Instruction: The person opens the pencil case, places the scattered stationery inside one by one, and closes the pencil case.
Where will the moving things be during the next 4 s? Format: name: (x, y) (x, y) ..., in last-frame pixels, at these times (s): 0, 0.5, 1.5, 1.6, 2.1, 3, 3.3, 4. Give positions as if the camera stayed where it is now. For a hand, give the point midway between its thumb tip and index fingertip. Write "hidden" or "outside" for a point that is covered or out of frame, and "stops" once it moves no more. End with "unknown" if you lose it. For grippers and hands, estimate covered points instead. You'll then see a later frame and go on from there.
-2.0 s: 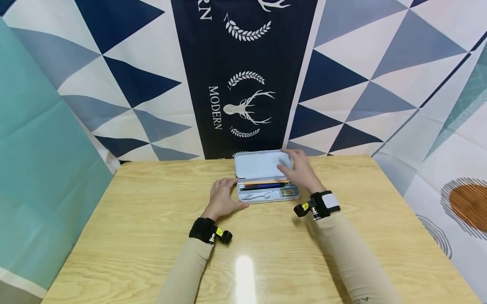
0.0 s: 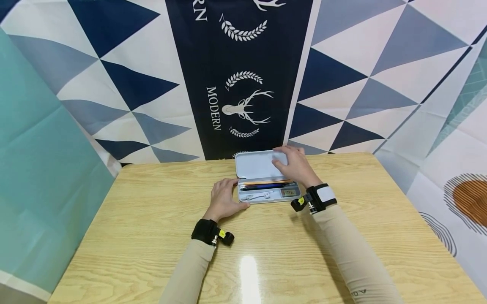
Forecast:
light blue hinged pencil case: (267, 179) (268, 180) (267, 188) (268, 188) (267, 188) (268, 189) (268, 189) hidden
right hand: (281, 156) (285, 160) (280, 191) (280, 192) (275, 190) stops

